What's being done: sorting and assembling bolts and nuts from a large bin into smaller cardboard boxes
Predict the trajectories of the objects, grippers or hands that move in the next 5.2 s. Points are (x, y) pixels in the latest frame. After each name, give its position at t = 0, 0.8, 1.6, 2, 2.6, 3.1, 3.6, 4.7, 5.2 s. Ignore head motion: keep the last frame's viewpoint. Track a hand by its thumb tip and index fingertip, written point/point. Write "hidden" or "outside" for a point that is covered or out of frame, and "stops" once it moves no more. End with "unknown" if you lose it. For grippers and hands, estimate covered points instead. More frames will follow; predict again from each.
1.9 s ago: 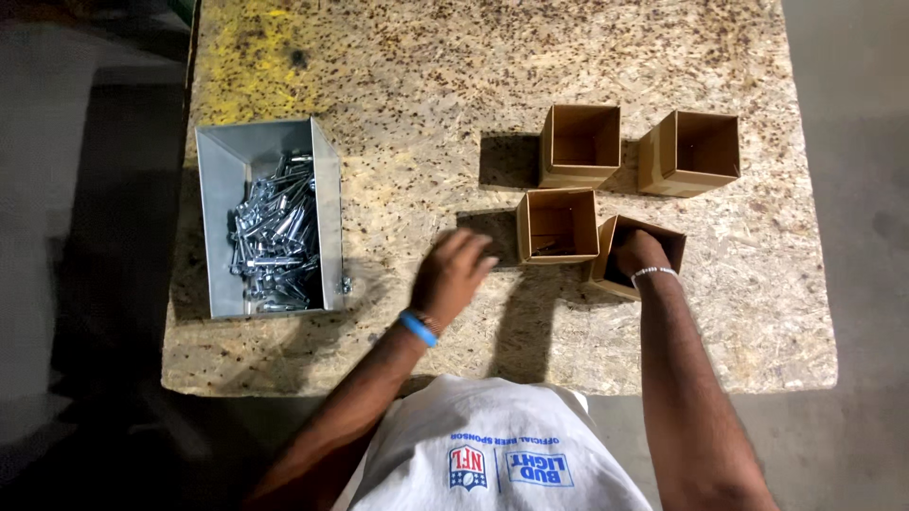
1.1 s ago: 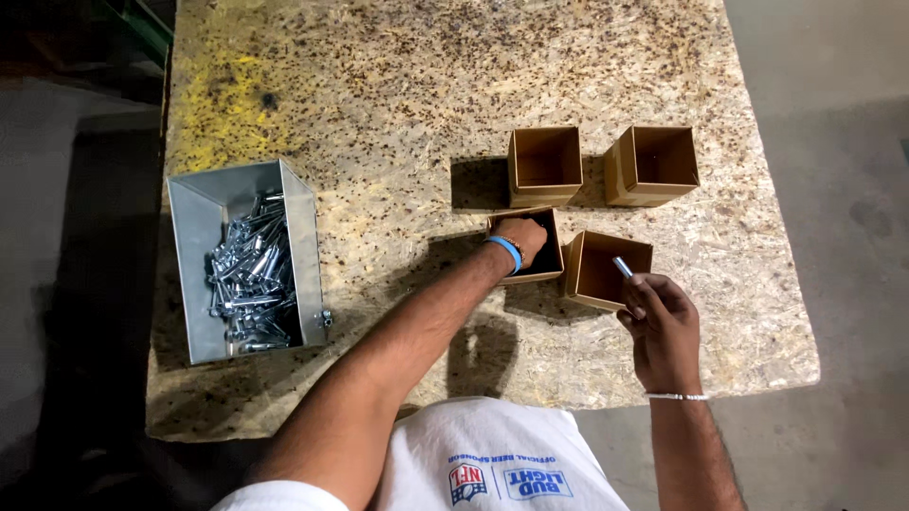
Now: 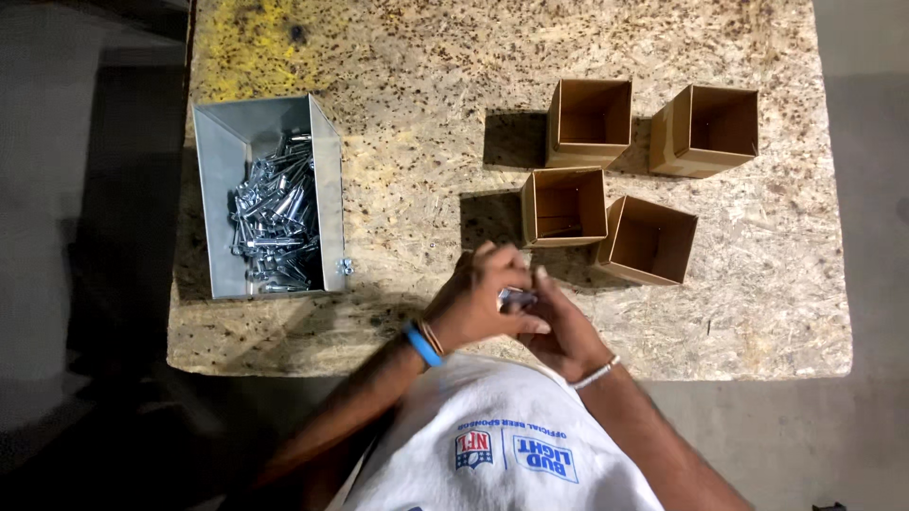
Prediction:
silver threaded bolt: (523, 299) (560, 286) (494, 266) (494, 269) (509, 258) (501, 254) (495, 256) (487, 251) (454, 269)
silver metal sleeve: (511, 298) (561, 288) (495, 269) (496, 271) (510, 261) hidden hidden hidden (454, 269)
small silver nut: (347, 270) (347, 270) (347, 270) (370, 268) (420, 264) (482, 259) (478, 260) (472, 255) hidden
left hand: (538, 310)/(524, 289) (492, 245)/(491, 241) (462, 272)/(469, 264) (373, 245)/(371, 247) (394, 241)/(399, 234) (485, 259)/(488, 243) (477, 258)/(483, 247) (469, 250)/(479, 244) (442, 265)/(437, 272)
right hand: (539, 271)/(505, 281) (559, 279)/(560, 287) (496, 257)/(491, 267) (496, 260)/(499, 274) (509, 250)/(512, 256) (498, 252)/(499, 255) (492, 252)/(498, 265) (487, 249)/(496, 260) (458, 261)/(467, 277)

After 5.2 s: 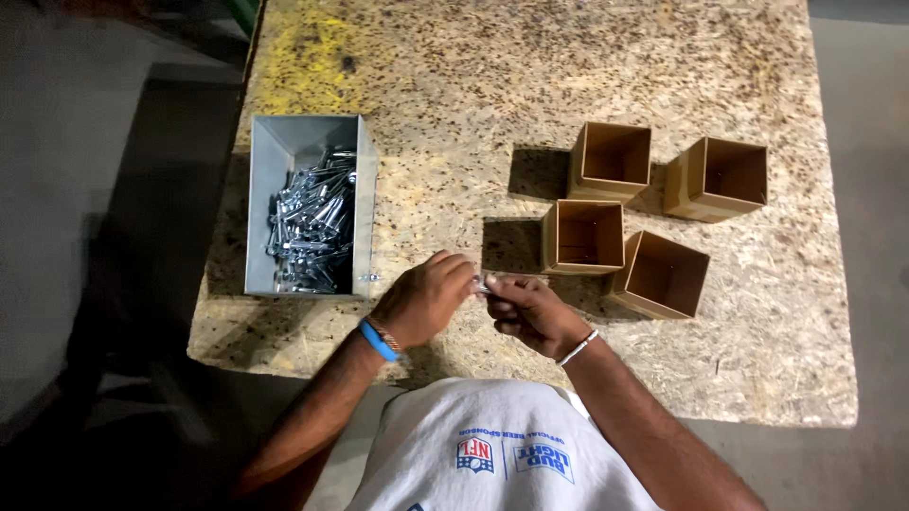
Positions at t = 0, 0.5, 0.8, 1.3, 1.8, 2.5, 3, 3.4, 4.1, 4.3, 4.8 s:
small open cardboard box: (584, 237) (584, 237) (584, 237) (584, 237) (584, 237) (584, 237) (584, 237) (584, 237) (584, 237) (584, 237) (579, 270)
silver threaded bolt: (481, 285) (283, 260) hidden hidden hidden hidden hidden hidden hidden hidden hidden
silver threaded bolt: hidden hidden hidden hidden hidden (589, 304) (520, 309) (496, 308) (642, 249) (663, 266) (602, 302)
small metal washer: hidden hidden hidden hidden hidden hidden (512, 300) (486, 303) (485, 273) hidden hidden
left hand: (470, 280)/(464, 287) (287, 263)/(285, 258) (363, 247)/(364, 247) (474, 255)/(474, 251) (559, 230)/(552, 228) (511, 275)/(510, 270) (506, 301)/(517, 287) (479, 304)/(488, 288) (486, 276)/(490, 271) (508, 257)/(502, 247) (539, 272)/(540, 244)
right hand: (486, 277)/(493, 294) (681, 226)/(688, 228) (637, 277)/(632, 279) (643, 274)/(645, 277) (629, 269)/(647, 281) (595, 315)/(583, 310) (529, 314)/(513, 318) (505, 312)/(491, 321) (633, 261)/(627, 257) (659, 279)/(656, 272) (592, 303)/(616, 283)

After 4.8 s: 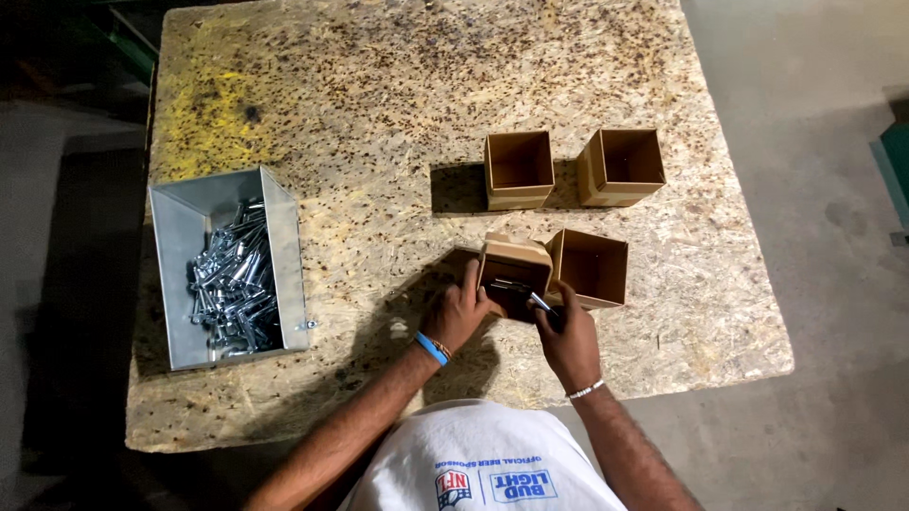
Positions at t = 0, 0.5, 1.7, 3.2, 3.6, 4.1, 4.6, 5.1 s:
small silver nut: (310, 325) (310, 325) (310, 325) (310, 325) (310, 325) (353, 332) (430, 343) (440, 344)
silver threaded bolt: (541, 304) (554, 287) (488, 317) (451, 323) (452, 319) (461, 320) (464, 326) (469, 329)
silver metal sleeve: (507, 284) hidden (451, 319) (452, 327) hidden hidden hidden hidden
small metal washer: hidden hidden hidden (441, 322) (449, 314) (458, 315) (457, 324) (462, 327)
left hand: (478, 286)/(474, 258) (522, 280)/(519, 286) (456, 325)/(460, 308) (429, 326)/(438, 315) (373, 321)/(377, 305) (353, 310)/(355, 309) (438, 334)/(443, 317) (447, 331)/(448, 321)
right hand: (532, 307)/(552, 282) (545, 290)/(557, 271) (498, 315)/(492, 312) (456, 315)/(451, 322) (457, 309)/(452, 315) (470, 309)/(463, 316) (468, 323)/(471, 325) (468, 325)/(474, 328)

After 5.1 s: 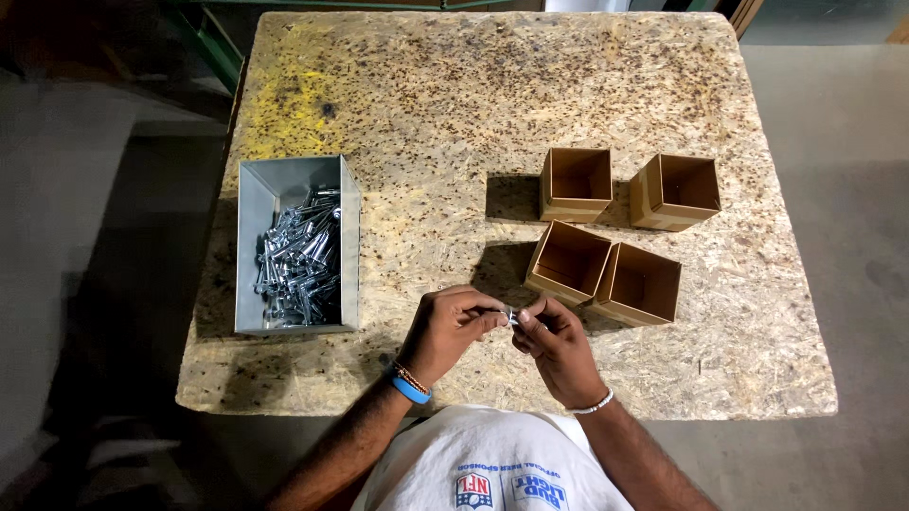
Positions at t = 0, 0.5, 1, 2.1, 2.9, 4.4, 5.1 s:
small silver nut: (507, 317) (503, 320) (504, 312) (488, 263) hidden hidden hidden
silver threaded bolt: (520, 319) (521, 323) (523, 319) (509, 267) (473, 281) hidden hidden
silver metal sleeve: hidden (530, 326) (531, 321) (517, 268) (473, 281) hidden hidden
small metal washer: (513, 317) (510, 320) (510, 314) (494, 265) hidden hidden hidden
left hand: (503, 314)/(504, 306) (502, 315)/(502, 317) (500, 319)/(510, 296) (484, 255)/(481, 274) (461, 278)/(459, 290) (329, 294)/(333, 301) (318, 260)/(273, 235)
right hand: (519, 315)/(524, 319) (521, 320)/(525, 329) (524, 312)/(530, 319) (502, 260)/(511, 263) (475, 282)/(477, 281) (564, 266)/(567, 251) (617, 258)/(675, 221)

